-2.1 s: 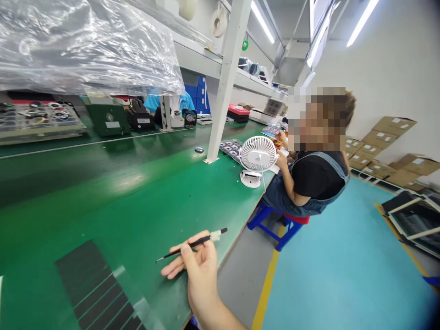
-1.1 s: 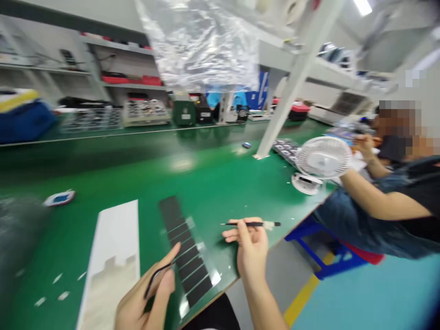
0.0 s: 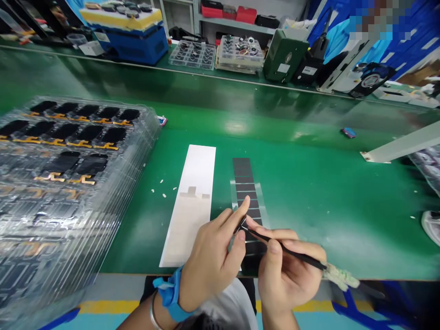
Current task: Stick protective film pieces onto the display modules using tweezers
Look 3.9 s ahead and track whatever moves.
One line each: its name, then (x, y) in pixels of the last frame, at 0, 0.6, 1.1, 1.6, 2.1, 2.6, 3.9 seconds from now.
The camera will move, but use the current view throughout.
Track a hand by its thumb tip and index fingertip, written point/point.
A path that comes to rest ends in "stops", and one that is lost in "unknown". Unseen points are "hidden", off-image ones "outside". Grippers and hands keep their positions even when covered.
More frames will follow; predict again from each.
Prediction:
right hand: (273, 241)/(289, 246) (274, 237)/(288, 241) (273, 236)/(286, 239) (272, 236)/(287, 239) (273, 235)/(287, 238) (273, 235)/(286, 238) (270, 238)/(282, 243)

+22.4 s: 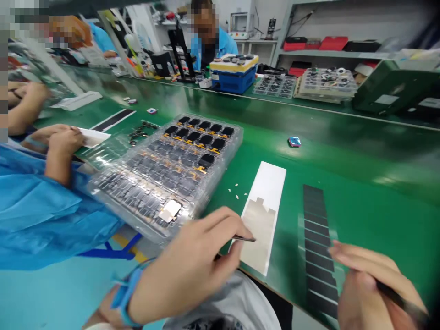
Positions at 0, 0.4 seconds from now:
black tweezers with taped end: (392, 295) (271, 250)
small display module with orange flex cable: (243, 238) (252, 213)
left hand: (236, 232)/(248, 231) (258, 215)/(260, 217)
right hand: (349, 262)/(330, 258) (274, 222)/(264, 219)

